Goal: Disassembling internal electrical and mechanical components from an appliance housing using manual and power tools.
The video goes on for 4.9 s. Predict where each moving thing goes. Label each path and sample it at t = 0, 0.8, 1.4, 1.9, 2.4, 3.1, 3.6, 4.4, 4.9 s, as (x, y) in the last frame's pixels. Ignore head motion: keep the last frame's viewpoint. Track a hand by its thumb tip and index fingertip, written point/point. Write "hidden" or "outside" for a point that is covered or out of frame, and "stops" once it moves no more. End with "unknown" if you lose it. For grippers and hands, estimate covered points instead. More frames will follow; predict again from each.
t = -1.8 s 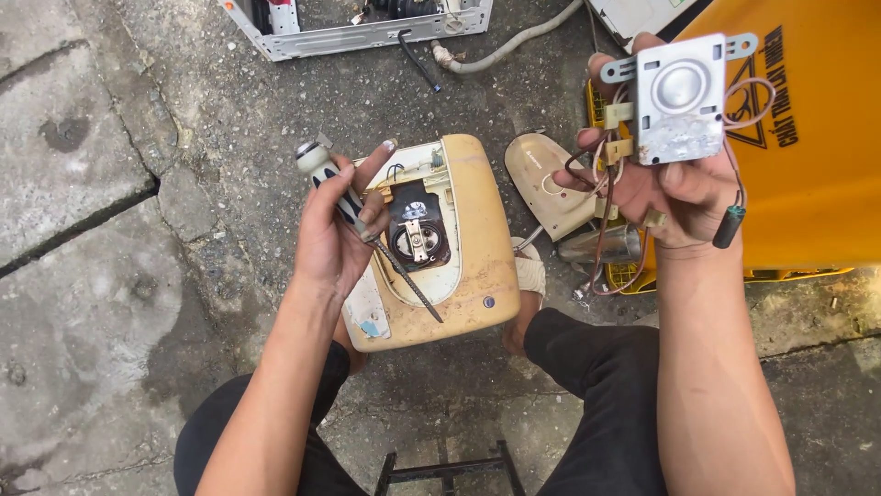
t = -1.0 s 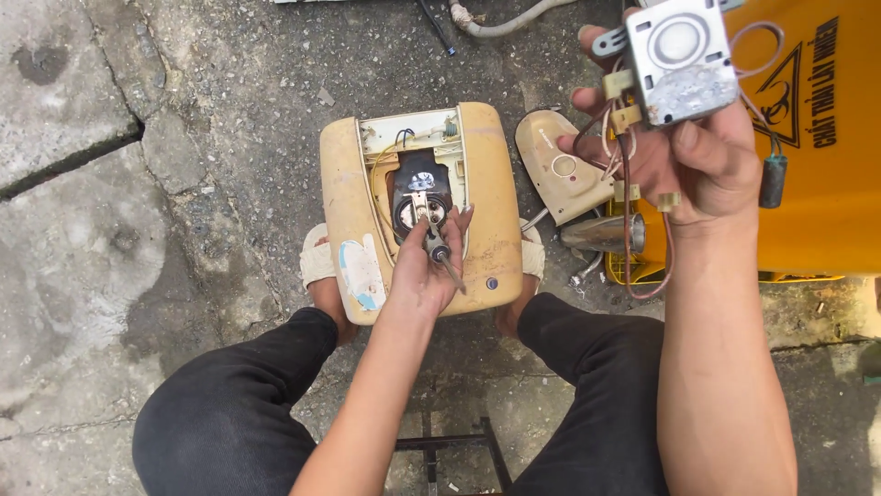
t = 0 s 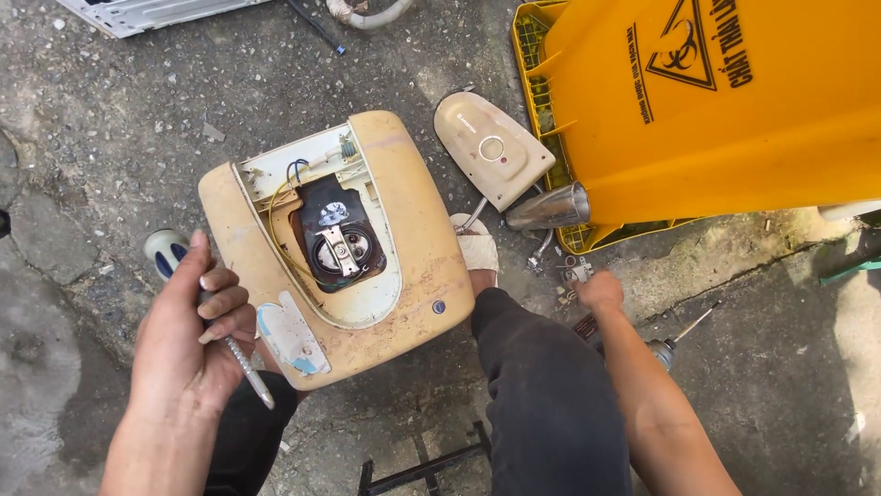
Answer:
grey and blue handled screwdriver: (209, 310) (78, 250) (86, 271) (75, 265) (145, 252) (206, 261) (288, 261) (513, 226) (527, 267)
left hand: (190, 238)/(210, 260) outside/(61, 136) (39, 206)/(151, 140) (21, 203)/(115, 136) (84, 206)/(162, 139) (211, 200)/(270, 209) (309, 231)/(328, 273) (185, 209)/(226, 190) (230, 233)/(253, 218)
right hand: (569, 281)/(597, 280) (305, 275)/(311, 296) (227, 208)/(249, 188) (202, 231)/(223, 213) (189, 283)/(154, 215) (262, 279)/(255, 229) (323, 190)/(313, 185) (525, 226)/(514, 208) (541, 282)/(532, 268)

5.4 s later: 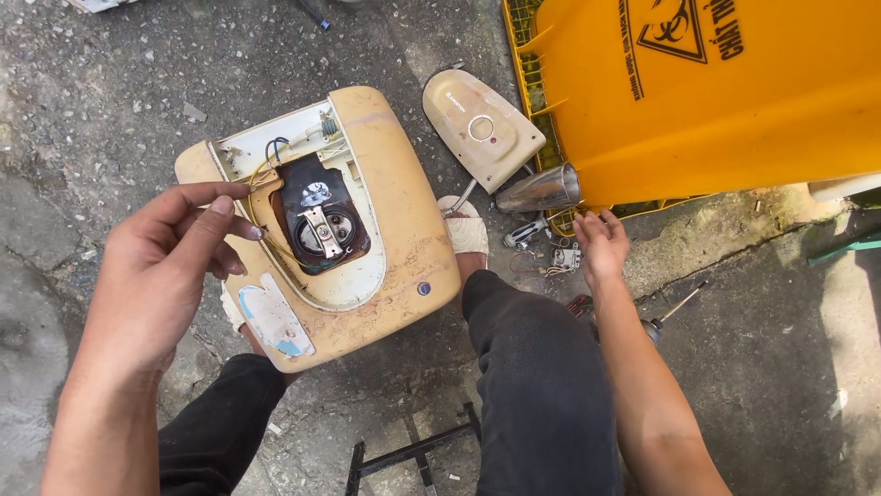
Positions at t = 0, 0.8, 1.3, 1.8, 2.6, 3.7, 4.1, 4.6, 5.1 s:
left hand: (222, 212)/(245, 196) (263, 250)/(255, 205) unknown
right hand: (591, 222)/(603, 212) outside outside outside (340, 293)/(332, 264) (348, 250)/(350, 222) (333, 268)/(339, 267) (302, 240)/(339, 240) (312, 244)/(331, 248)

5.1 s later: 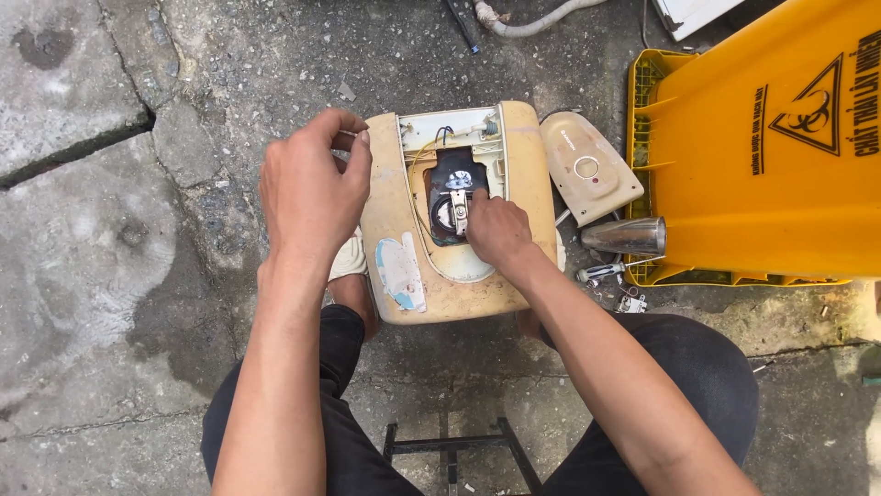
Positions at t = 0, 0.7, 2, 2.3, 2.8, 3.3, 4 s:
left hand: (355, 146)/(362, 134) (417, 262)/(421, 207) (442, 292)/(430, 243) (449, 216)/(443, 195) (452, 203)/(445, 192) (418, 248)/(393, 221) (429, 252)/(374, 229)
right hand: (477, 205)/(483, 214) (489, 214)/(490, 180) (494, 265)/(558, 214) (491, 262)/(555, 210) (490, 260)/(555, 211) (498, 261)/(563, 218) (505, 269)/(564, 224)

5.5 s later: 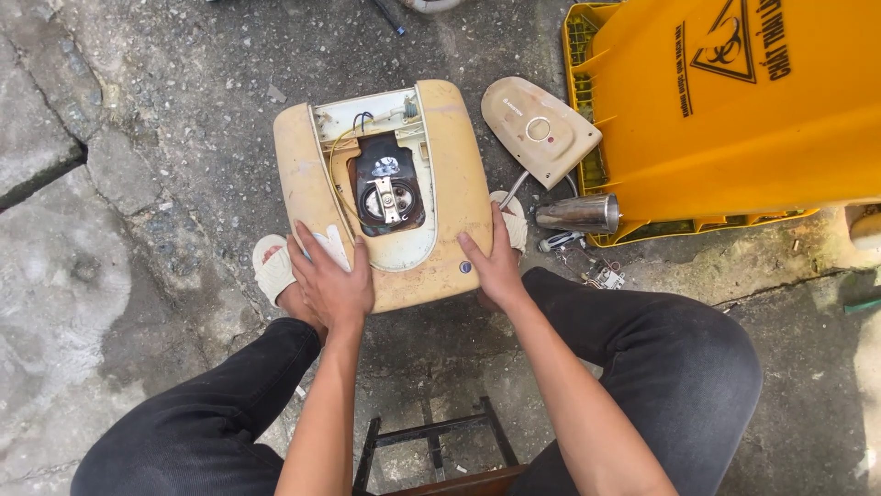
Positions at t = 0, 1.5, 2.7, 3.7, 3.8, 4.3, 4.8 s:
left hand: (365, 239)/(304, 222) (360, 237)/(302, 218) (361, 235)/(304, 216) (250, 279)/(254, 274) (273, 256)/(277, 260) (342, 222)/(355, 195) (351, 151)/(357, 135)
right hand: (458, 234)/(495, 201) (394, 201)/(392, 196) (396, 204)/(397, 195) (462, 242)/(457, 230) (461, 229)/(455, 219) (444, 203)/(431, 195) (446, 195)/(433, 186)

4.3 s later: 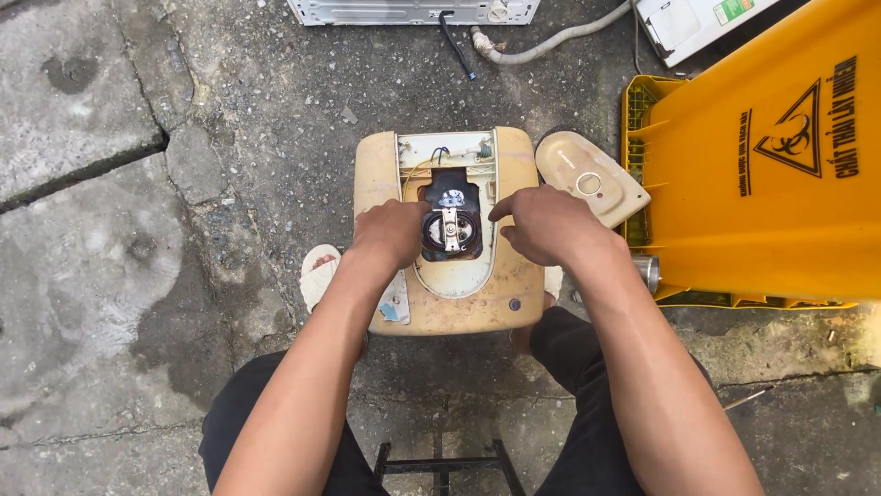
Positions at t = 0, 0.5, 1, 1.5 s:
left hand: (409, 238)/(423, 215) (424, 175)/(430, 161) (437, 156)/(433, 145) (441, 165)/(433, 151)
right hand: (512, 233)/(498, 224) (516, 225)/(501, 216) (517, 214)/(503, 202) (525, 207)/(510, 192)

